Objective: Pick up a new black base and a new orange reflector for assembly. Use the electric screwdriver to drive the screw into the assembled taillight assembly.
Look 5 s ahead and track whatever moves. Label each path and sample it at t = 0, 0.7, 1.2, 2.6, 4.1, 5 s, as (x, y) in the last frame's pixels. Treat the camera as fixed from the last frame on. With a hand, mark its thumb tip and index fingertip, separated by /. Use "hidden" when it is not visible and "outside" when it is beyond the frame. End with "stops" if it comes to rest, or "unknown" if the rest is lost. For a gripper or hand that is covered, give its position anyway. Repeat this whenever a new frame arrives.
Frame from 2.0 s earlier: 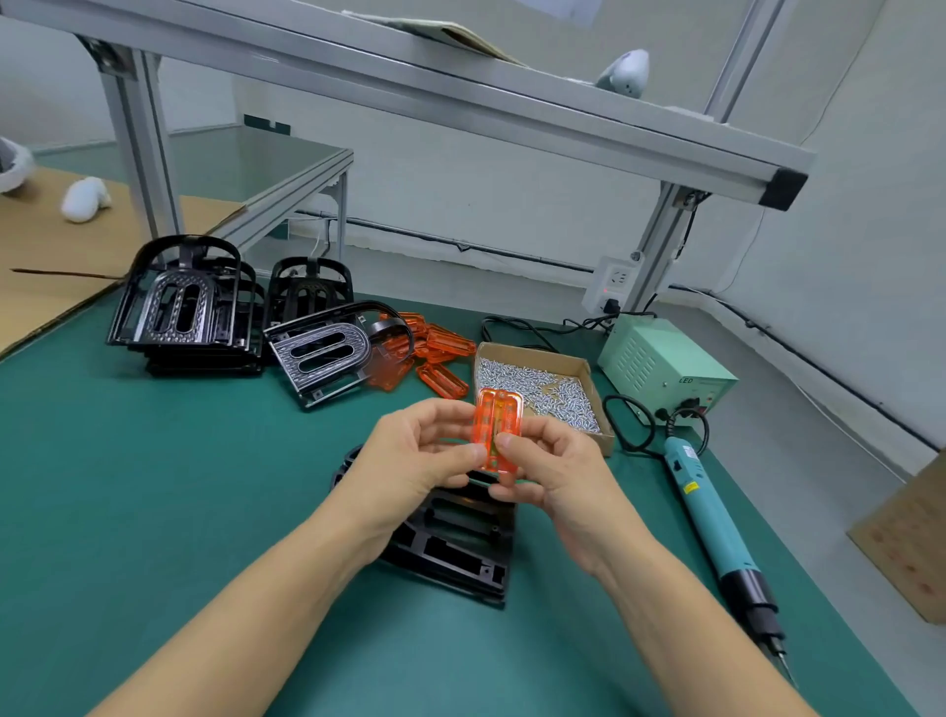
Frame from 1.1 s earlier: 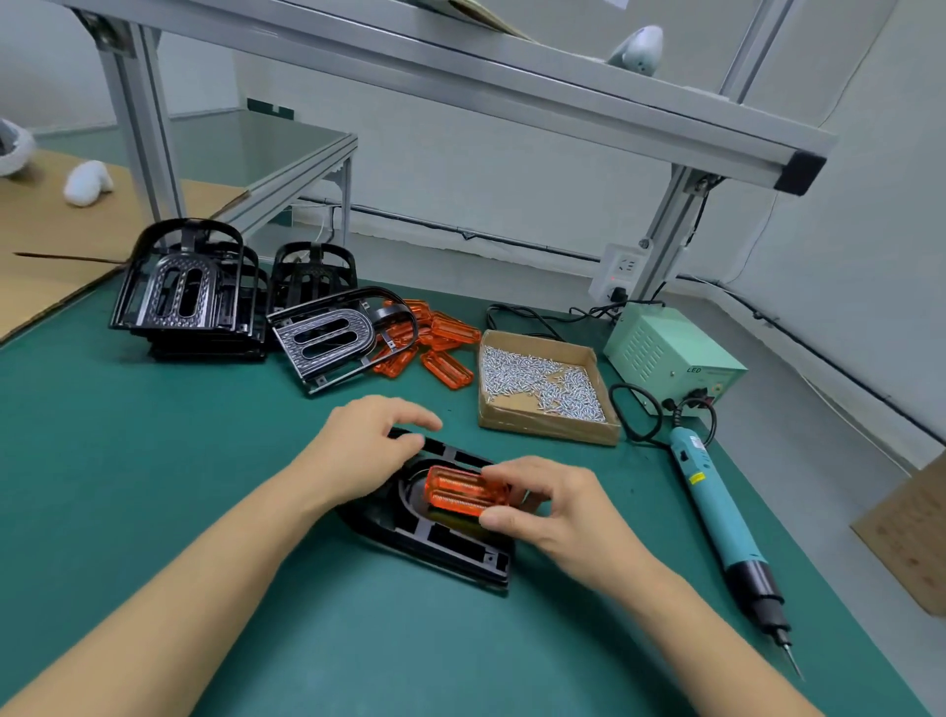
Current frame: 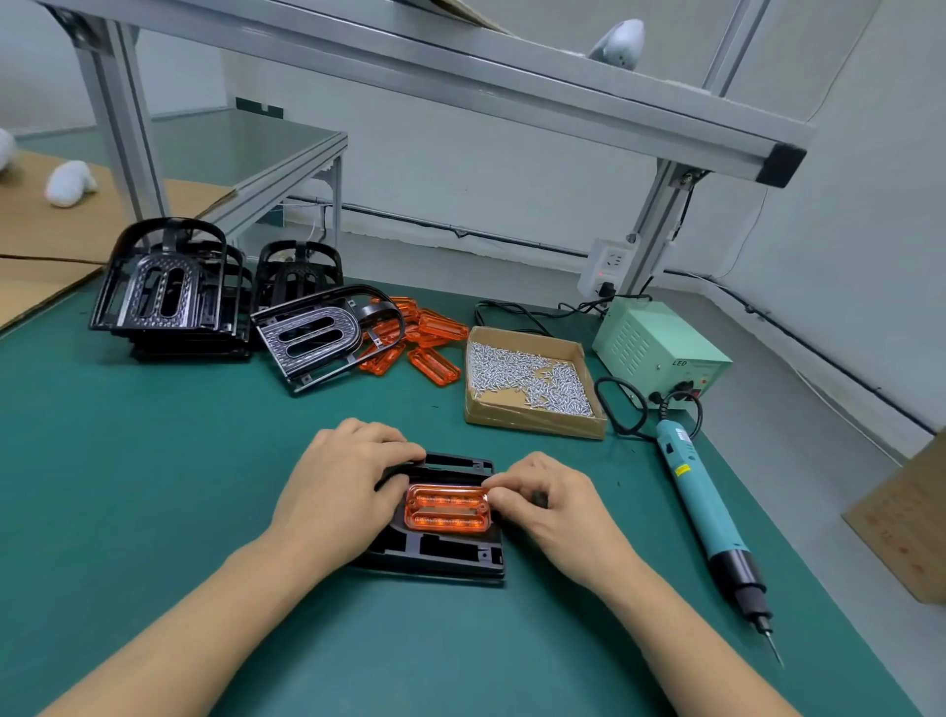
black plastic base: (421, 525) (414, 507) (413, 508) (432, 518) stops
teal electric screwdriver: (709, 514) (709, 514) (709, 514) (791, 397) (731, 382) (750, 352)
left hand: (412, 461)/(433, 438) (395, 443)/(414, 420) (415, 459)/(425, 454) (517, 408)/(524, 409) (512, 387)/(511, 397) (471, 402)/(483, 398)
right hand: (486, 491)/(476, 488) (463, 499)/(464, 478) (467, 492)/(464, 457) (729, 373)/(748, 368) (658, 369)/(682, 358) (684, 330)/(708, 328)

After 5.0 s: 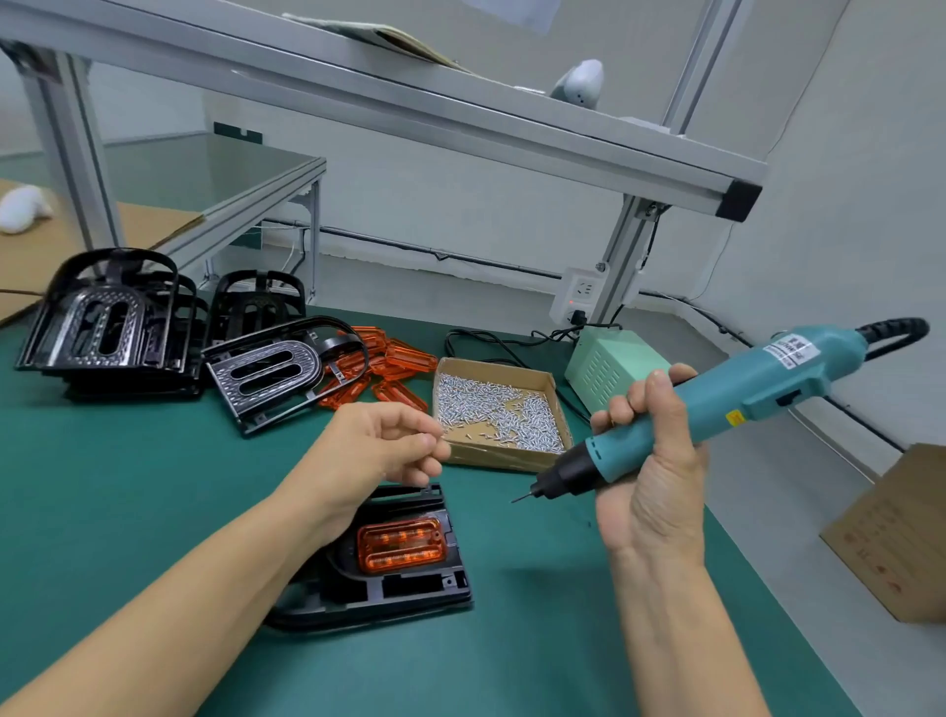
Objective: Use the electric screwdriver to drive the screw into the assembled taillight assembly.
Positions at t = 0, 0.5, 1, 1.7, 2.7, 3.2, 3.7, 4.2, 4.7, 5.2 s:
orange reflector: (401, 544) (401, 544) (401, 544) (401, 544) (424, 545) (425, 547) (426, 553) (425, 553) (430, 549) (405, 548)
black plastic base: (377, 566) (377, 566) (377, 566) (377, 566) (399, 579) (403, 580) (404, 586) (407, 585) (407, 583) (386, 568)
teal electric screwdriver: (702, 409) (665, 382) (640, 376) (632, 387) (534, 393) (467, 366) (498, 382) (472, 382) (587, 361) (639, 428)
small silver screw: (445, 433) (426, 451) (429, 460) (432, 467) (432, 531) (424, 537) hidden hidden hidden hidden
left hand: (430, 444)/(443, 441) (422, 462)/(437, 450) (427, 476)/(441, 460) (428, 480)/(438, 468) (393, 521)/(445, 531) (394, 525)/(446, 536) (402, 526)/(447, 544) (417, 527)/(448, 543) (421, 531)/(448, 549) (457, 437)/(469, 442)
right hand: (644, 372)/(668, 370) (635, 332)/(652, 338) (609, 325)/(629, 327) (591, 340)/(613, 336) (491, 383)/(510, 364) (422, 383)/(432, 355) (450, 397)/(469, 361) (428, 410)/(439, 382) (527, 365)/(551, 337) (582, 399)/(606, 393)

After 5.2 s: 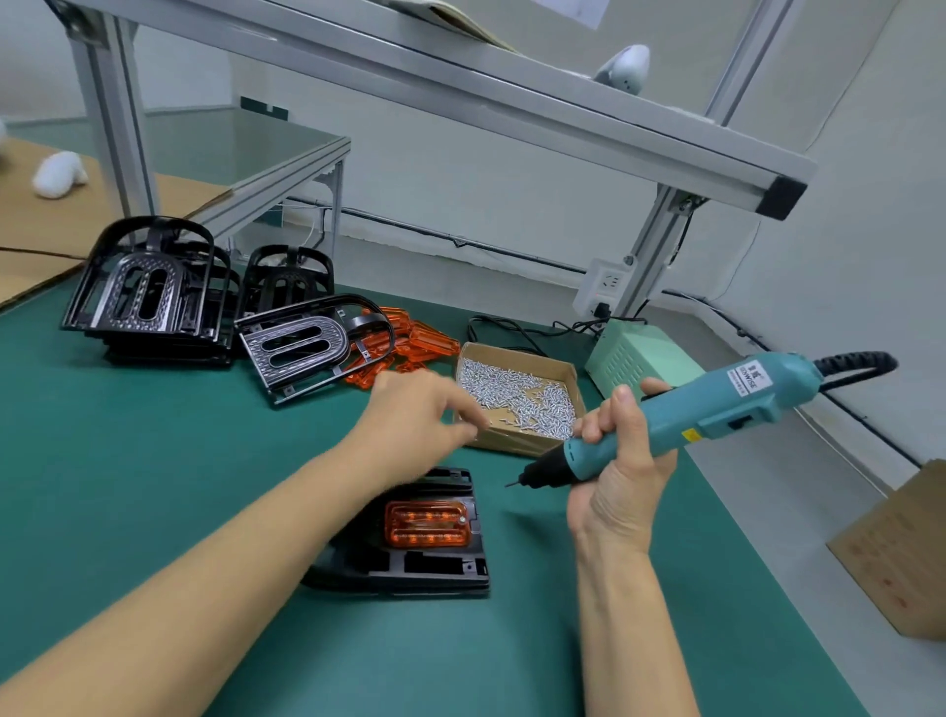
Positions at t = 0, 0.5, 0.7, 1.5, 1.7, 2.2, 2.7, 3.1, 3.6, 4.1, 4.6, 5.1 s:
teal electric screwdriver: (677, 418) (683, 423) (676, 422) (668, 415) (677, 395) (639, 375) (681, 395) (705, 410) (701, 411) (697, 412) (690, 409) (699, 403)
small silver screw: hidden hidden hidden hidden hidden hidden hidden hidden hidden hidden (486, 376) (443, 393)
left hand: (485, 419)/(496, 425) (492, 406)/(493, 414) (492, 398)/(492, 408) (419, 450)/(427, 438) (415, 443)/(427, 430) (402, 448)/(412, 441) (480, 379)/(484, 381) (485, 394)/(485, 394) (484, 390)/(490, 399) (502, 394)/(511, 393) (500, 387)/(493, 372) (442, 395)/(453, 400)
right hand: (613, 389)/(637, 384) (614, 395)/(641, 388) (608, 394)/(634, 389) (617, 380)/(631, 376) (630, 353)/(647, 352) (603, 333)/(617, 332) (624, 356)/(644, 357) (654, 373)/(673, 371) (646, 375)/(665, 371) (642, 376)/(660, 372) (634, 376)/(653, 370) (652, 362)/(674, 363)

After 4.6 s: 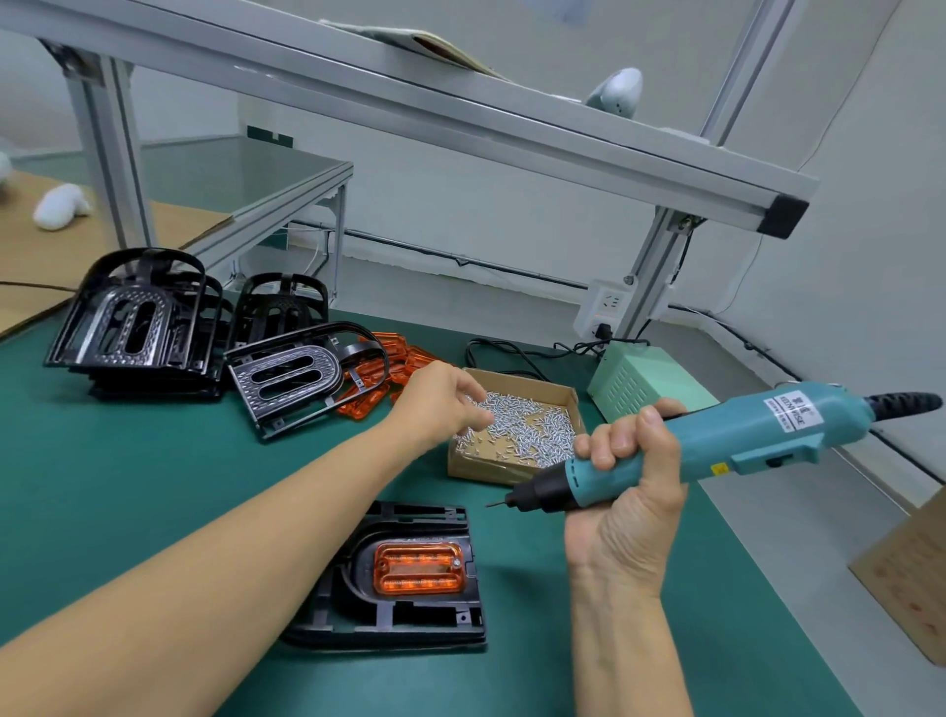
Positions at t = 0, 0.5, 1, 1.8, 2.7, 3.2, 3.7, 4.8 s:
teal electric screwdriver: (695, 446) (703, 444) (624, 401) (593, 401) (598, 414) (603, 417) (606, 418) (449, 391)
small silver screw: (482, 405) (433, 429) (385, 467) (375, 469) (374, 465) (380, 470) (386, 475) (358, 568)
left hand: (497, 416)/(489, 401) (432, 432)/(443, 436) (380, 472)/(393, 468) (372, 476)/(380, 465) (373, 462)/(382, 470) (370, 464)/(394, 473) (388, 488)/(395, 477) (355, 512)/(368, 483)
right hand: (634, 411)/(654, 404) (652, 396)/(676, 398) (582, 349)/(606, 345) (549, 356)/(571, 345) (568, 358)/(589, 352) unknown

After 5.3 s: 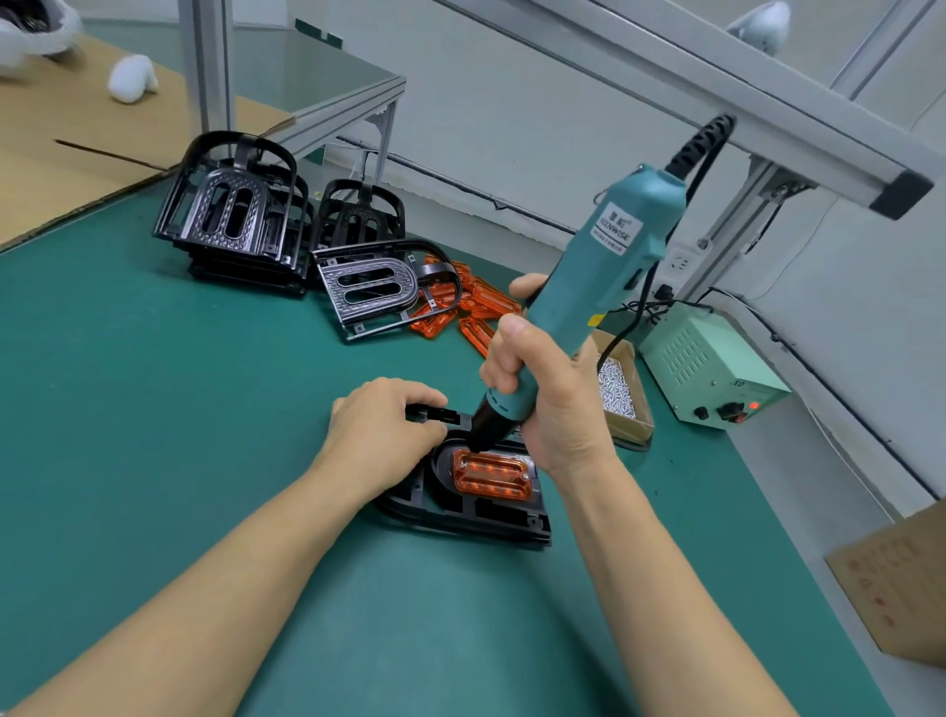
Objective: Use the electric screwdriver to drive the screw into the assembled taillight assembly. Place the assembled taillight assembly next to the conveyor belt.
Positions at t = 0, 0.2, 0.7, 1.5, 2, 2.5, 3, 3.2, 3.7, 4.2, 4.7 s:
orange reflector: (491, 475) (491, 475) (491, 475) (491, 475) (491, 475) (491, 475) (491, 475) (491, 475) (492, 483) (484, 476) (396, 405)
black plastic base: (458, 482) (458, 481) (459, 482) (466, 475) (467, 476) (468, 477) (468, 477) (467, 479) (465, 484) (455, 473) (380, 382)
teal electric screwdriver: (579, 299) (584, 303) (603, 314) (836, 475) (759, 530) stops
left hand: (444, 418)/(454, 397) (444, 420)/(453, 397) (443, 421)/(453, 398) (441, 423)/(454, 404) (441, 424)/(454, 404) (441, 424)/(454, 405) (439, 423)/(451, 404) (440, 423)/(450, 402) (443, 429)/(457, 408) (438, 404)/(433, 363) (414, 404)/(300, 302)
right hand: (498, 319)/(509, 291) (493, 323)/(515, 293) (505, 338)/(515, 308) (787, 420)/(791, 440) (706, 493)/(745, 528) (681, 480)/(729, 520) (687, 474)/(727, 473) (689, 448)/(734, 428) (493, 439)/(488, 390) (484, 432)/(473, 400) (422, 377)/(431, 336)

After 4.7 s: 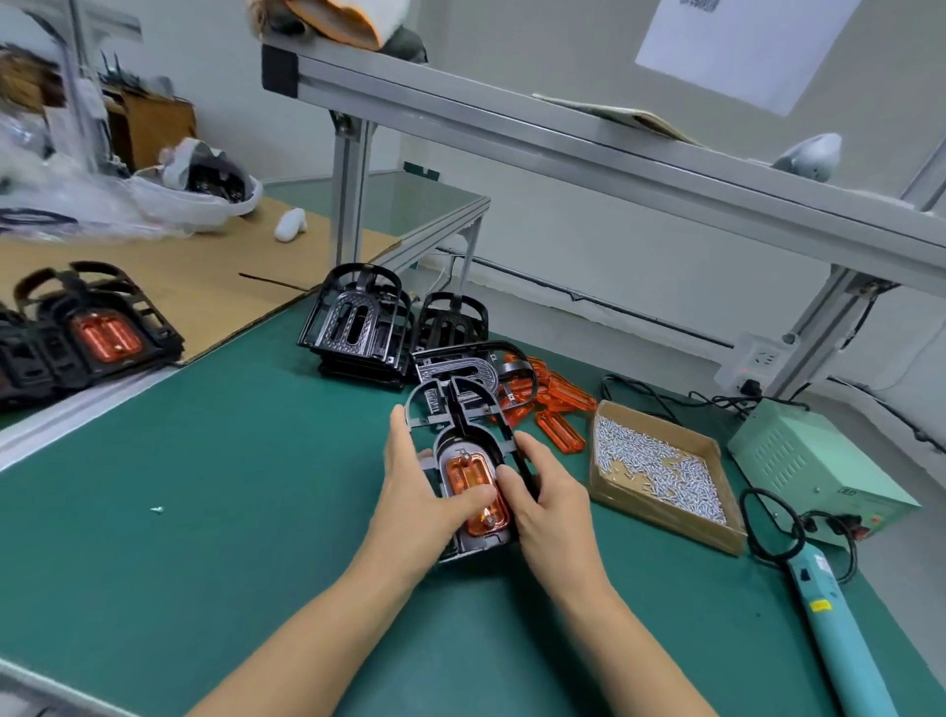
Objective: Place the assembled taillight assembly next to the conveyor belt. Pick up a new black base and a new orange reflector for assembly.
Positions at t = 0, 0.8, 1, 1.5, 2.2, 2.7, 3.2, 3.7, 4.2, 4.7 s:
orange reflector: (477, 492) (169, 400) (97, 368) outside outside outside outside outside outside hidden
black plastic base: (466, 470) (146, 373) (61, 338) outside outside outside outside outside outside hidden
left hand: (494, 492)/(403, 398) (142, 371)/(55, 315) (69, 342)/outside outside outside outside outside (122, 351)/(97, 302) (353, 373)/(337, 327) (466, 391)/(448, 318)
right hand: (501, 467)/(509, 429) (213, 383)/(216, 347) (152, 355)/(140, 346) outside (8, 384)/outside (9, 378)/outside (38, 393)/(2, 364) (196, 399)/(199, 350) (406, 406)/(423, 362) (454, 423)/(471, 381)

